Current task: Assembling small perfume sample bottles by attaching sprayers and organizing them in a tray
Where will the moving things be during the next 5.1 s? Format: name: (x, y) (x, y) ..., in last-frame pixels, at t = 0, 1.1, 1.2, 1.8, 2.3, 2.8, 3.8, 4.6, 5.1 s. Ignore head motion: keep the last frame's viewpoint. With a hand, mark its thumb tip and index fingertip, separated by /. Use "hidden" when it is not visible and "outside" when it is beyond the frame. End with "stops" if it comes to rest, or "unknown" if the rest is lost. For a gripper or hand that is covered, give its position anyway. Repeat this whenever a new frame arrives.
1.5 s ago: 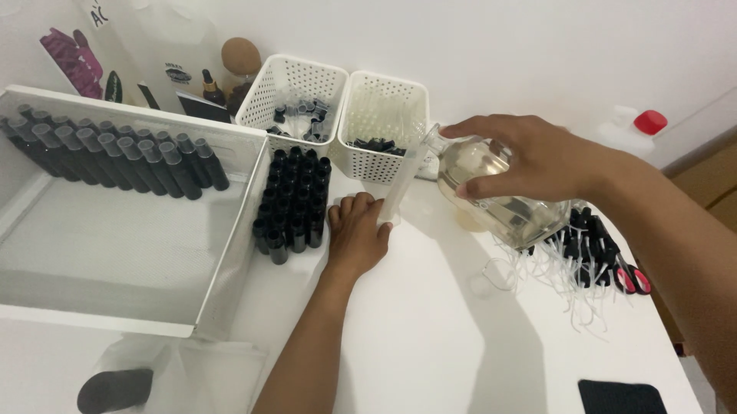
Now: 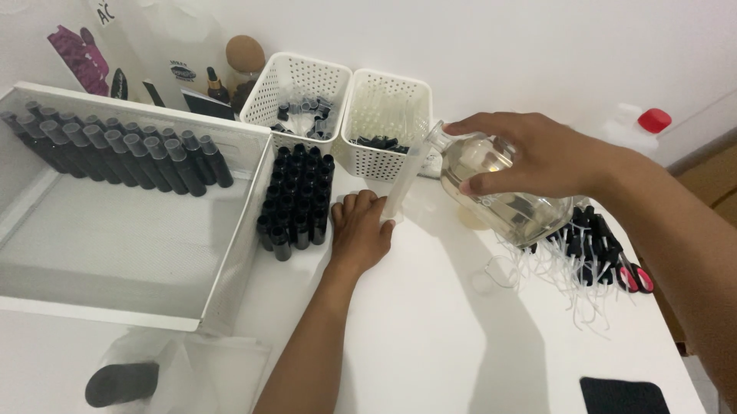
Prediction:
clear glass bottle of yellowish liquid: (500, 187) (501, 187) (501, 187) (501, 187) (501, 187) (501, 187) (477, 197) (443, 187) (444, 182)
right hand: (469, 187)/(446, 131) (469, 187)/(446, 131) (470, 187)/(445, 132) (470, 185)/(446, 132) (470, 185)/(448, 131) (468, 185)/(445, 131) (458, 202)/(453, 139) (440, 201)/(464, 152) (451, 195)/(487, 140)

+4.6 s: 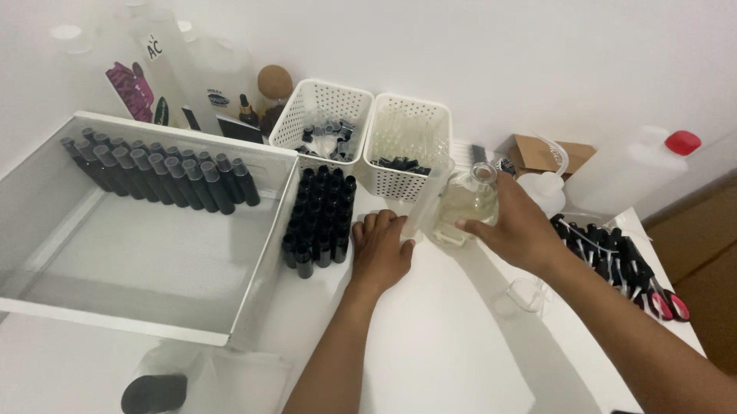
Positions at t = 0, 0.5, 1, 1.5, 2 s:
white plastic squeeze bottle with curved spout: (532, 205) (532, 205) (532, 205) (527, 212) (572, 220)
right hand: (460, 223)/(484, 174) (471, 217)/(507, 162) (556, 194)/(586, 186) (503, 217)/(552, 200) (553, 226)/(591, 192)

